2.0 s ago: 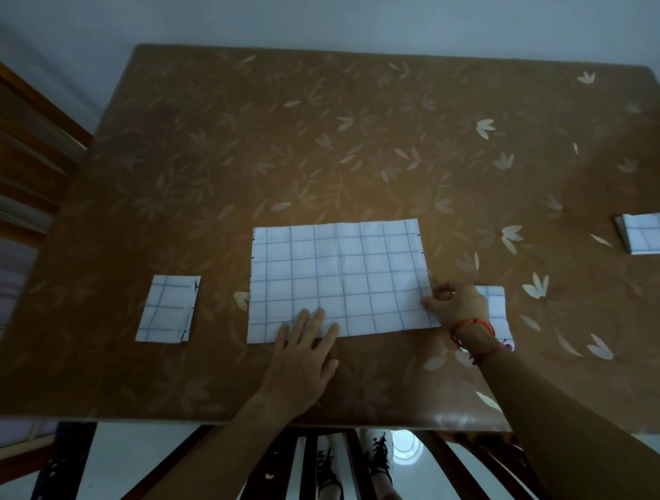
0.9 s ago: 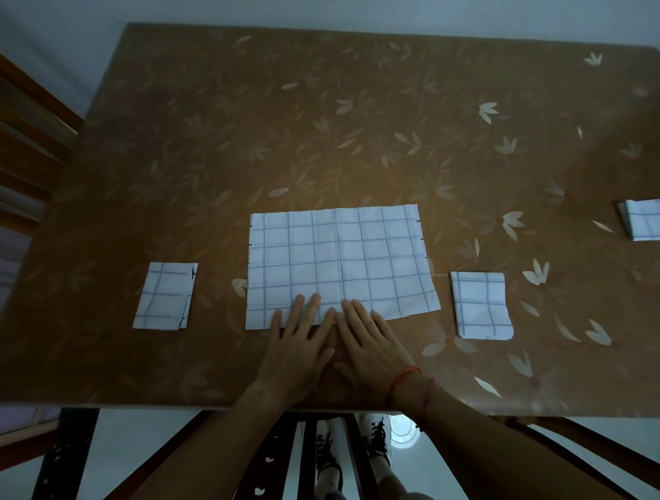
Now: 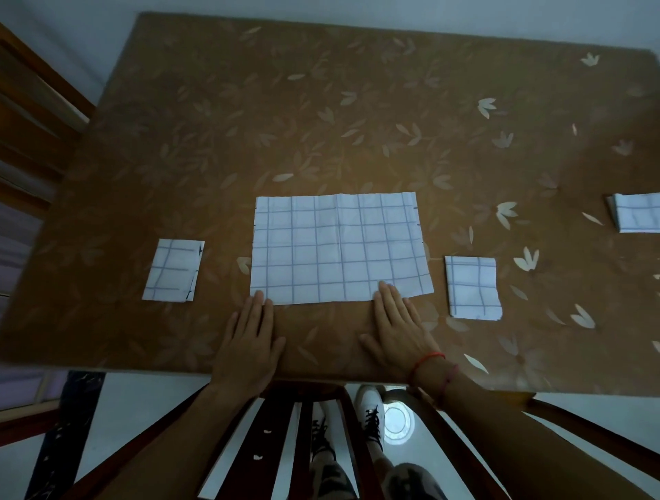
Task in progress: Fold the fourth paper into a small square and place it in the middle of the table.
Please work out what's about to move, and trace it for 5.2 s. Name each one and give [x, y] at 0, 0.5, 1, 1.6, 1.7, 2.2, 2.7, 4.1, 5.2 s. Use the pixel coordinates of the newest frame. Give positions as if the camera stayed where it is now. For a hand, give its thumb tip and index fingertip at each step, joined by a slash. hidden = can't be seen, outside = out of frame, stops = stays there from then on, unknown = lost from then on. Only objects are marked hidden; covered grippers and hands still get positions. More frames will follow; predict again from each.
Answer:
white paper with blue grid pattern: [339, 246] [339, 246] [338, 248] [338, 248] [337, 247] [339, 249] [327, 251] [345, 270] [351, 272]
left hand: [280, 333]/[266, 302] [285, 328]/[267, 305] [358, 317]/[349, 287] [354, 315]/[349, 285] [353, 314]/[350, 285] [356, 315]/[346, 282] [349, 312]/[349, 277] [293, 284]/[287, 301] [300, 301]/[301, 275]
right hand: [359, 325]/[381, 297] [401, 313]/[416, 291] [424, 274]/[427, 276] [413, 268]/[419, 268] [412, 266]/[419, 266] [408, 281]/[413, 275] [394, 325]/[382, 289] [396, 273]/[407, 279] [397, 273]/[410, 283]

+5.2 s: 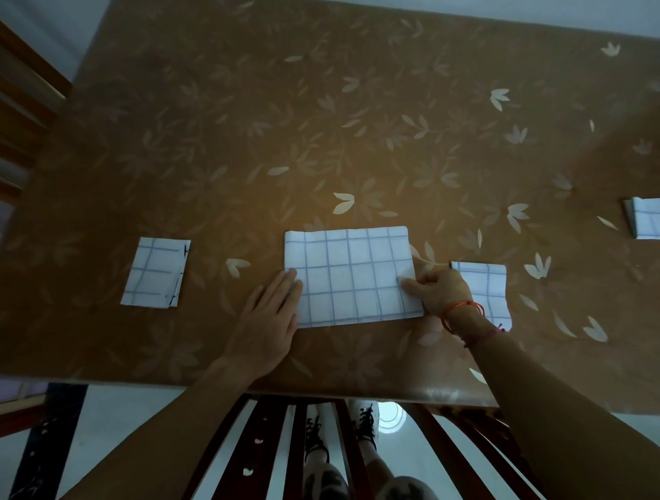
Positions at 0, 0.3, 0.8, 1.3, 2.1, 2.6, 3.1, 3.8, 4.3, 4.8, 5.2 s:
white paper with blue grid pattern: [351, 276] [349, 275] [350, 274] [349, 277] [350, 276] [350, 275] [351, 275] [364, 273] [357, 296] [348, 314] [353, 295]
left hand: [295, 310]/[297, 280] [293, 313]/[294, 279] [296, 314]/[288, 282] [295, 313]/[290, 280] [298, 318]/[291, 282] [298, 317]/[292, 282] [305, 312]/[293, 250] [358, 357]/[346, 300] [348, 342]/[343, 308] [305, 358]/[313, 337] [307, 315]/[304, 323]
right hand: [400, 280]/[414, 291] [402, 273]/[419, 275] [297, 362]/[309, 320] [361, 356]/[385, 315] [422, 292]/[425, 295] [404, 280]/[408, 287] [396, 267]/[404, 268] [410, 290]/[413, 294] [403, 364]/[408, 324] [403, 347]/[402, 347] [396, 313]/[403, 308]

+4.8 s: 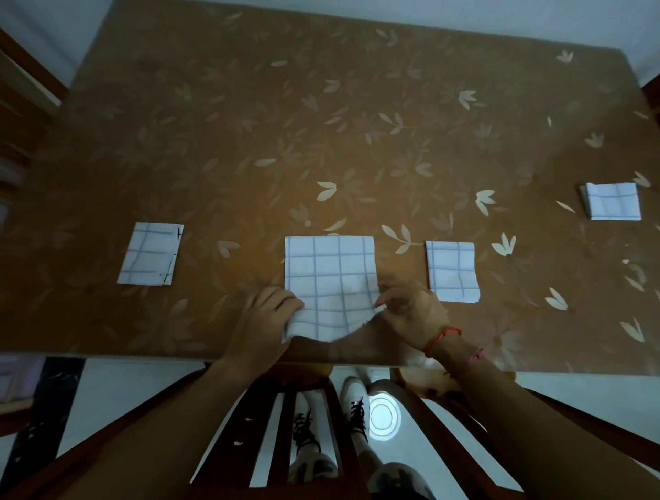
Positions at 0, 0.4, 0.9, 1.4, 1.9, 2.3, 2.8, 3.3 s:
white paper with blue grid pattern: [331, 286] [335, 269] [335, 263] [330, 259] stops
left hand: [292, 327]/[299, 307] [294, 286]/[291, 294] [292, 280]/[286, 277] [287, 265]/[283, 257] [291, 274]/[292, 252] [289, 271]/[291, 250] [289, 272]/[288, 249] [288, 276]/[285, 250]
right hand: [381, 313]/[381, 313] [375, 284]/[381, 281] [367, 253]/[371, 253] [365, 259]/[375, 272] [365, 263]/[378, 276] [366, 262]/[381, 276] [368, 262]/[378, 275] [317, 287]/[324, 267]

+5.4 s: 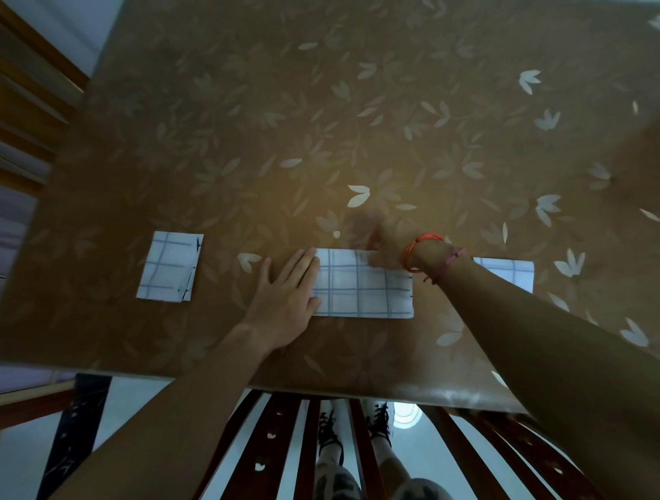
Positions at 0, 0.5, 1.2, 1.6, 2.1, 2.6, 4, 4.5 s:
white paper with blue grid pattern: [361, 285] [373, 272] [371, 319] [369, 313] [368, 306] [370, 302] stops
left hand: [319, 293]/[316, 256] [335, 331]/[340, 288] [341, 348]/[343, 346] [340, 342]/[338, 340] [339, 318]/[335, 308] [338, 312]/[334, 288] stops
right hand: [411, 253]/[411, 237] [401, 296]/[408, 295] [397, 342]/[405, 324] [414, 364]/[401, 340] [393, 309]/[397, 308] [394, 295]/[399, 312] [340, 348]/[349, 307] [381, 362]/[403, 315]

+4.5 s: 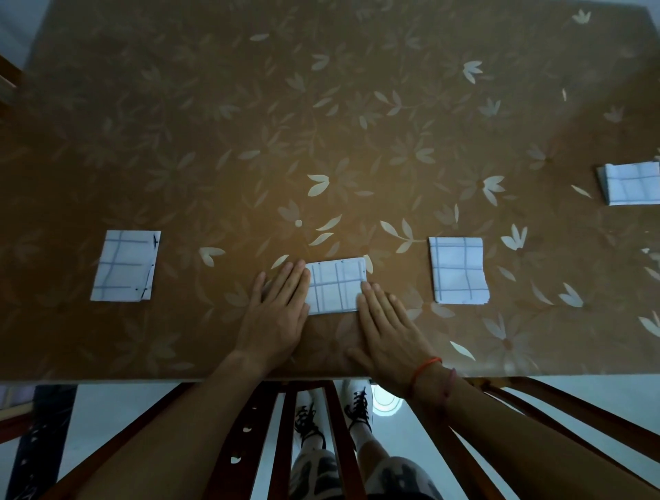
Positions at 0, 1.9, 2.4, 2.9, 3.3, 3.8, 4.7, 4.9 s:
white paper with blue grid pattern: [336, 286] [290, 283] outside outside hidden outside outside outside
left hand: [304, 302]/[303, 274] [262, 276]/[242, 237] outside unknown

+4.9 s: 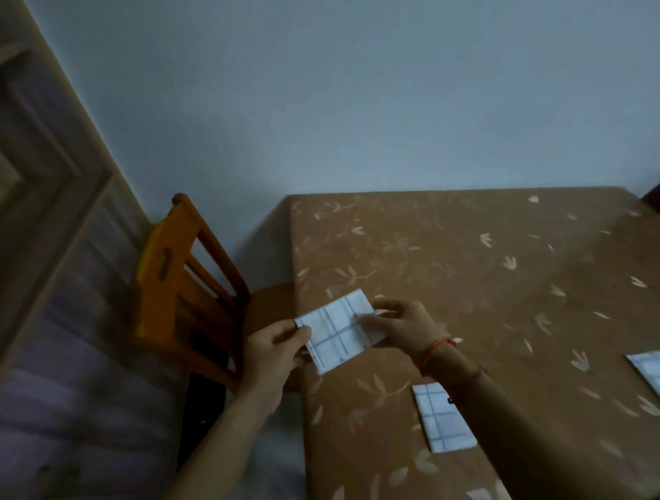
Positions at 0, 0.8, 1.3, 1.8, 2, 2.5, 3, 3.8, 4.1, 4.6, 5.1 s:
white paper with blue grid pattern: [339, 330] [362, 271] [361, 247] stops
left hand: [309, 331]/[310, 322] [341, 271]/[340, 263] [344, 247]/[343, 244] [343, 243]/[342, 240] [343, 242]/[343, 240] [352, 247]/[350, 239] [351, 247]/[348, 238] [341, 239]/[339, 237] stops
right hand: [359, 316]/[363, 312] [377, 265]/[378, 268] [376, 243]/[378, 242] [376, 239]/[378, 237] [375, 238]/[376, 236] [356, 242]/[353, 232] [365, 249]/[367, 233] [381, 240]/[381, 243] stops

